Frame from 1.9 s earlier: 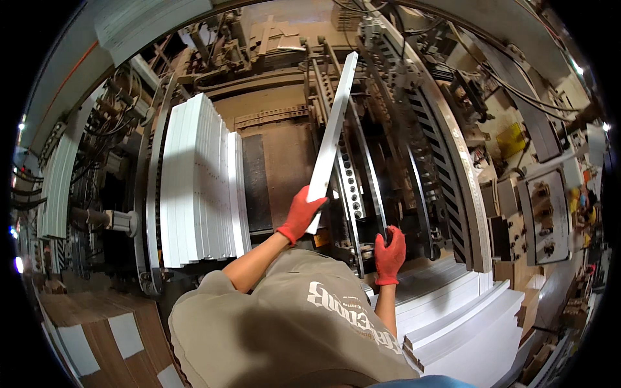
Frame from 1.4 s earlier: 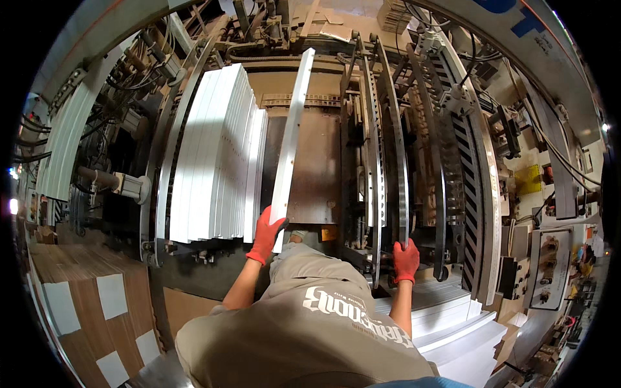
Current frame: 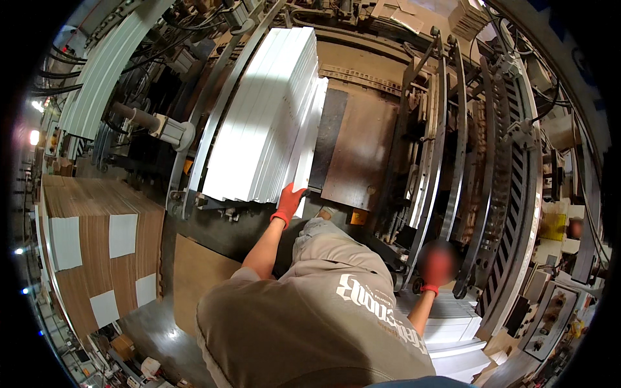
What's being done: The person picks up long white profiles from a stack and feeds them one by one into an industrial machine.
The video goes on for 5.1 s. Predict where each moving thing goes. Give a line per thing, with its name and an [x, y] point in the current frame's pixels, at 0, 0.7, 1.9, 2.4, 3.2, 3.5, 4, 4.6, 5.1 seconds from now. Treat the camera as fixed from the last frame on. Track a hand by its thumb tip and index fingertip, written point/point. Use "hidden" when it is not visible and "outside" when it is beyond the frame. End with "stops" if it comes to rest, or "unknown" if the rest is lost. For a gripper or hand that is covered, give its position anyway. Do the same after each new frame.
long white profile: hidden hidden hidden [438, 362] [467, 378] outside [481, 351] [488, 223] [501, 199]
left hand: [306, 190]/[303, 188] [300, 187]/[289, 181] [433, 206]/[432, 179] [423, 198]/[428, 177] [440, 243]/[459, 227] [419, 314]/[443, 310] [459, 204]/[463, 202] [483, 201]/[480, 193] [490, 205]/[489, 185]
right hand: [431, 257]/[436, 251] [427, 261]/[431, 254] [424, 317]/[426, 322] [407, 350]/[410, 354] [422, 343]/[422, 348] [461, 387]/[467, 385] outside [442, 325]/[442, 323] [461, 287]/[461, 287]

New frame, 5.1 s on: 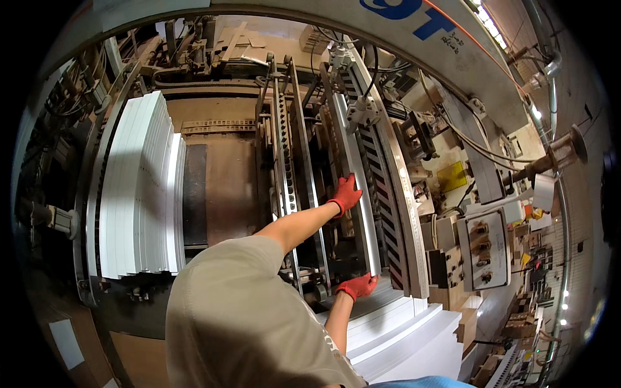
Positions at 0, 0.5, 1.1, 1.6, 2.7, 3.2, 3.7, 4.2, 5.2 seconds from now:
long white profile: [359, 179] [362, 169] [368, 194] [368, 199] [368, 199] [368, 199] [364, 199] [369, 202] [234, 163]
left hand: [360, 191]/[353, 174] [356, 173]/[348, 160] [352, 183]/[357, 190] [348, 179]/[352, 185] [351, 183]/[354, 191] [351, 185]/[354, 192] [354, 194]/[351, 207] [352, 206]/[353, 219] [223, 242]/[209, 221]
right hand: [371, 274]/[372, 274] [365, 259]/[366, 263] [336, 263]/[351, 254] [320, 264]/[326, 256] [321, 263]/[325, 259] [321, 264]/[325, 260] [353, 257]/[355, 259] [342, 259]/[344, 262] [316, 266]/[323, 262]

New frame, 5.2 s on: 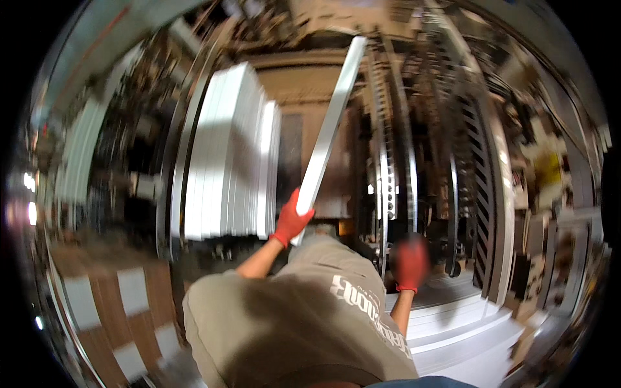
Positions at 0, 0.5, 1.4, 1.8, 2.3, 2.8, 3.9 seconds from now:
long white profile: [328, 133] [261, 166] hidden hidden hidden hidden hidden
left hand: [313, 210]/[301, 189] [279, 210]/[263, 202] [385, 175]/[371, 153] [380, 184]/[388, 161] [383, 178]/[386, 158] [374, 168]/[376, 149] [377, 176]/[379, 159]
right hand: [404, 247]/[412, 243] [408, 246]/[414, 246] [406, 249]/[413, 247] [411, 273]/[413, 272] [409, 327]/[404, 333] [406, 334]/[403, 341] [416, 329]/[417, 341]

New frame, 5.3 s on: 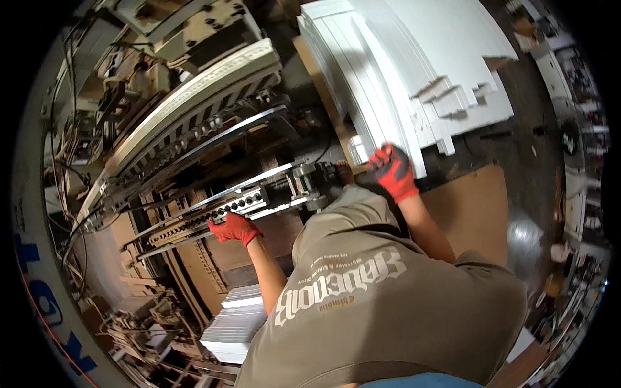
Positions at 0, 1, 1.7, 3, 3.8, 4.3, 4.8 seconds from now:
long white profile: [394, 99] [391, 93] [419, 36] [195, 163] [161, 158] [176, 145] [190, 144]
left hand: [228, 218]/[212, 219] [228, 219]/[208, 220] [251, 186]/[223, 176] [174, 175]/[168, 187] [171, 151]/[161, 163] [194, 141]/[193, 141] [191, 154]/[199, 144]
right hand: [387, 155]/[390, 162] [388, 118]/[399, 110] [404, 100]/[408, 86] [326, 95]/[326, 91] [254, 119]/[253, 109] [254, 129]/[253, 110] [279, 186]/[259, 176]

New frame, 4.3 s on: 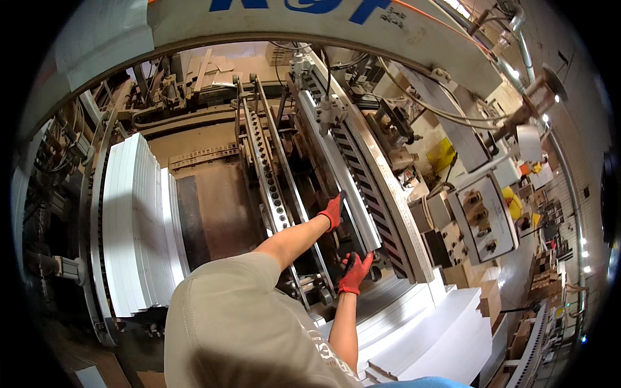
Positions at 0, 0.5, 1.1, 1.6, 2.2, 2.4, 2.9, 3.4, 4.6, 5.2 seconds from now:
long white profile: [342, 173] [342, 188] [342, 188] [342, 188] [342, 188] [342, 188] [342, 188] [335, 171] [166, 225] [175, 266]
left hand: [343, 192]/[340, 187] [335, 188]/[340, 196] [333, 184]/[337, 189] [338, 189]/[341, 192] [343, 191]/[346, 200] [342, 190]/[347, 198] [339, 186]/[341, 197] [344, 211]/[347, 221] [189, 276]/[172, 267] [191, 312]/[177, 301]
right hand: [357, 254]/[369, 250] [313, 275]/[323, 260] [311, 274]/[320, 259] [319, 276]/[324, 269] [322, 276]/[328, 273] [321, 276]/[327, 273] [345, 253]/[353, 254] [351, 253]/[347, 253] [329, 274]/[332, 265] [338, 278]/[338, 268]

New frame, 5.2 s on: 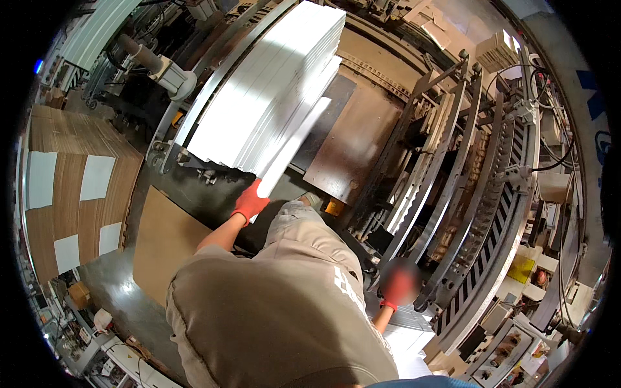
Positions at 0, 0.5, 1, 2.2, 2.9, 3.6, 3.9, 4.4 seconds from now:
long white profile: [289, 150] [282, 152] [278, 162] hidden hidden hidden hidden hidden
long white profile: hidden hidden hidden hidden [352, 339] [356, 344] [384, 380] outside
left hand: [267, 198]/[261, 178] [254, 203]/[251, 185] [251, 213]/[246, 195] [322, 170]/[318, 152] [406, 199]/[408, 171] [409, 203]/[415, 174] [415, 250]/[438, 235] [384, 308]/[400, 309]
right hand: [392, 276]/[399, 269] [392, 273]/[399, 267] [393, 274]/[402, 267] [396, 275]/[397, 272] [326, 319]/[322, 333] [332, 325]/[329, 327] [353, 353]/[354, 361] outside

